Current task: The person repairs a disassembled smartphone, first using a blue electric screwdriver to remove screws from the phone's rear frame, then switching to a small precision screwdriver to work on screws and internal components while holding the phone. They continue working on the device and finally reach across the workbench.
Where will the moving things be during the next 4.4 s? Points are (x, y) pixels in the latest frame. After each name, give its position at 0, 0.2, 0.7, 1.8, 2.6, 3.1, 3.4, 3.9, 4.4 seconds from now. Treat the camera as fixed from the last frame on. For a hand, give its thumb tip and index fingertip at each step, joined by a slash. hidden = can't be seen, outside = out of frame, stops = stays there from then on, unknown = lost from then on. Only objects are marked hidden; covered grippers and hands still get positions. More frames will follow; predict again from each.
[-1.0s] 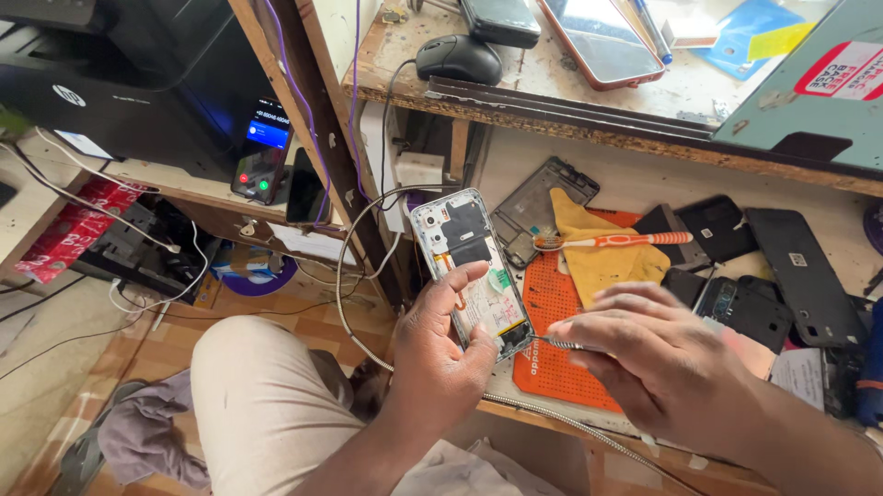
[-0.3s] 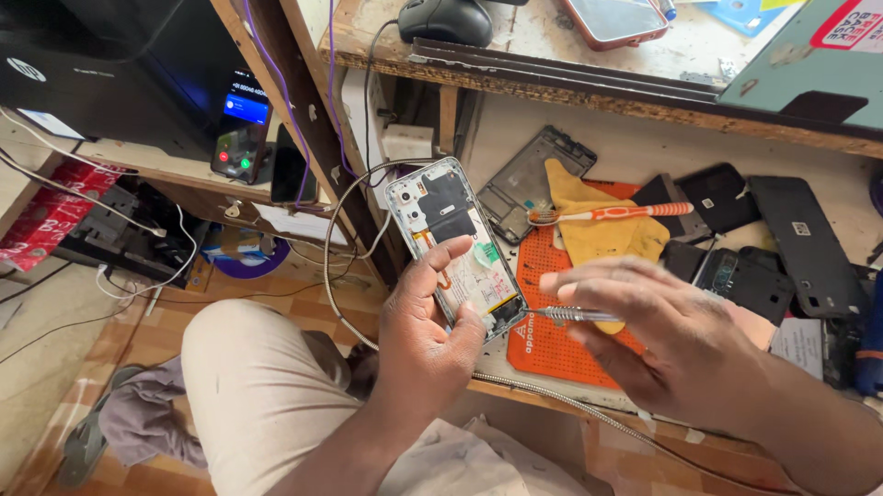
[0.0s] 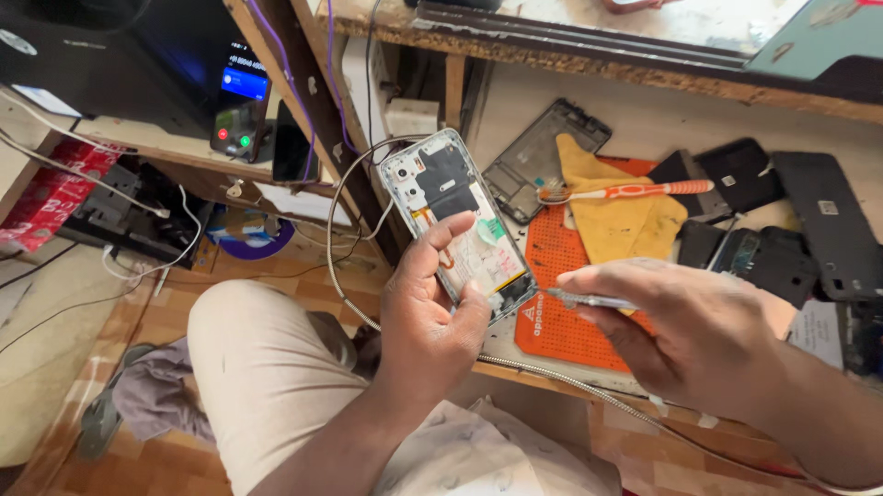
disassembled smartphone with exposed battery: (458, 227) (433, 223) (421, 221) (493, 244) (519, 281) (527, 294) stops
silver precision screwdriver: (607, 302) (630, 289) (548, 339) (634, 274) (678, 242) (679, 237) (671, 237) (663, 242) (660, 236)
left hand: (478, 287)/(468, 220) (457, 280)/(436, 211) (443, 272)/(413, 204) (521, 309)/(523, 293) (509, 312)/(518, 255) (510, 317)/(526, 261) (510, 315)/(532, 271) (513, 315)/(540, 288) (510, 315)/(538, 287)
right hand: (588, 316)/(593, 275) (596, 311)/(608, 258) (549, 354)/(529, 315) (640, 290)/(645, 255) (684, 252)/(726, 214) (685, 249)/(728, 206) (671, 246)/(709, 206) (629, 251)/(676, 201) (622, 250)/(668, 196)

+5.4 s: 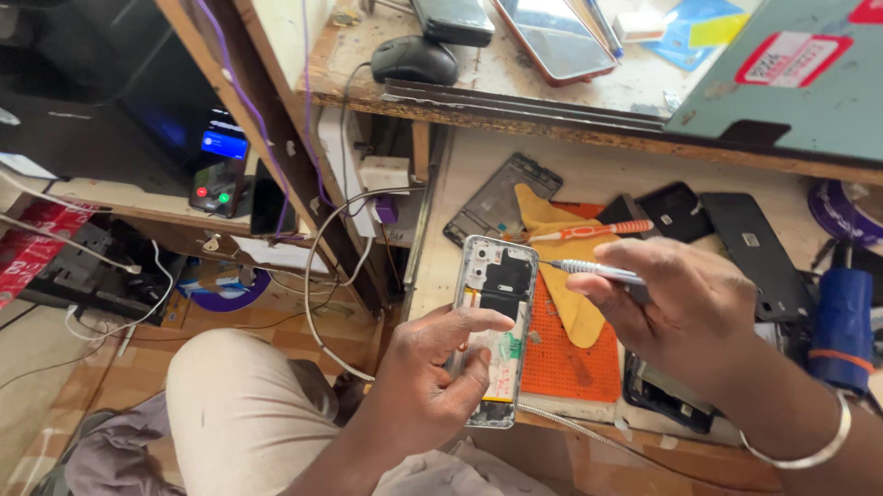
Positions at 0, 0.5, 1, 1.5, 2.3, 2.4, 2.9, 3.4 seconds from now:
disassembled smartphone with exposed battery: (493, 331) (481, 333) (451, 307) (436, 328) (442, 365) (445, 377) (445, 377) (435, 344)
silver precision screwdriver: (607, 271) (578, 284) (580, 236) (626, 295) stops
left hand: (480, 357)/(504, 328) (467, 358)/(493, 324) (449, 331)/(446, 278) (439, 360)/(432, 293) (451, 389)/(439, 321) (456, 397)/(445, 327) (453, 396)/(439, 329) (432, 361)/(388, 259)
right hand: (574, 284)/(597, 244) (559, 288)/(582, 245) (616, 249)/(605, 229) (582, 366)/(601, 325) outside outside outside (502, 475)/(526, 399)

